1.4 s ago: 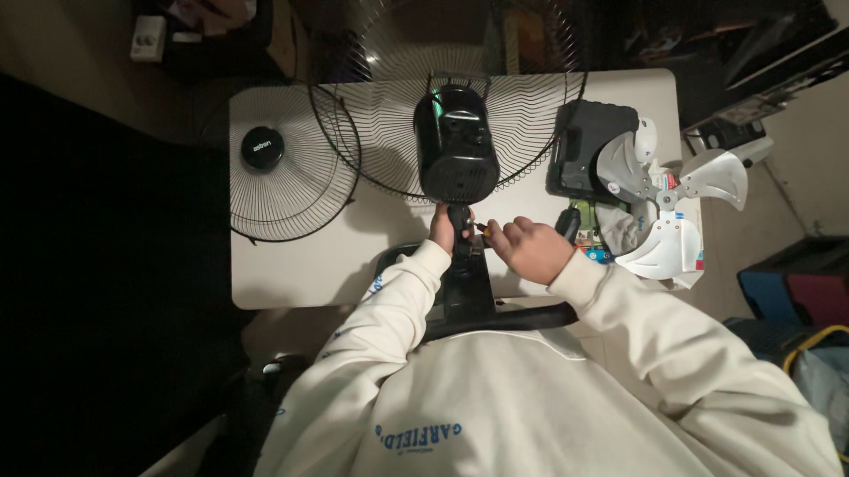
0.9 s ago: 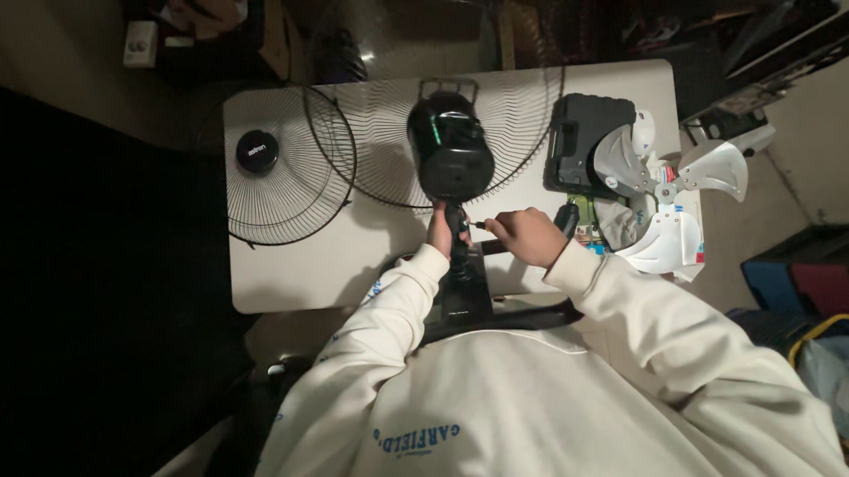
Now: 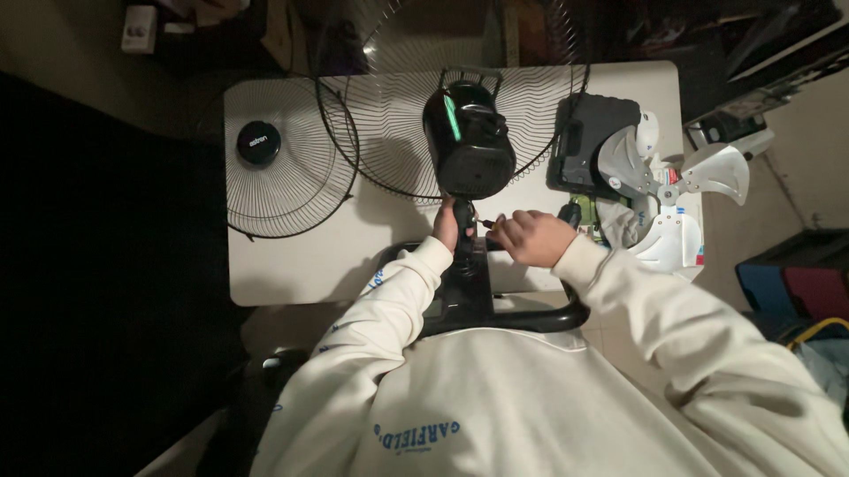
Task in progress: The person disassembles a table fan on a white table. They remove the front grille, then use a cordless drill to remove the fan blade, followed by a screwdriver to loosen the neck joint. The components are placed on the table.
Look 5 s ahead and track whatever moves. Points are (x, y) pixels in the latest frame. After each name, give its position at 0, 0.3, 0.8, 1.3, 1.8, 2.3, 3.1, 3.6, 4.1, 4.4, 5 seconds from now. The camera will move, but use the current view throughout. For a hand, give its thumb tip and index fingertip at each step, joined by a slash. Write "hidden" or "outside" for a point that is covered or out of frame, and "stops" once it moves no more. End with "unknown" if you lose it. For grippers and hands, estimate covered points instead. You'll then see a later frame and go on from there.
right hand: (503, 236)/(502, 227) (500, 222)/(504, 225) (497, 235)/(494, 221) (492, 230)/(491, 218) (495, 226)/(498, 217) (490, 232)/(498, 224) (475, 227)/(483, 220) (481, 226)/(484, 222) (512, 222)/(510, 233) (523, 243)/(521, 250) (503, 237)/(488, 215)

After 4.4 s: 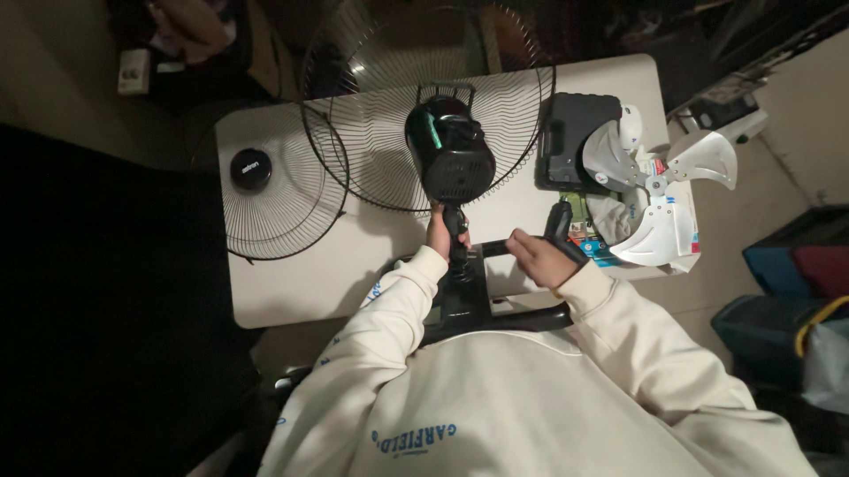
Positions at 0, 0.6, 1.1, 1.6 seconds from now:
right hand: (513, 249)/(513, 255) (490, 245)/(474, 225) (487, 247)/(472, 229) (485, 231)/(491, 227)

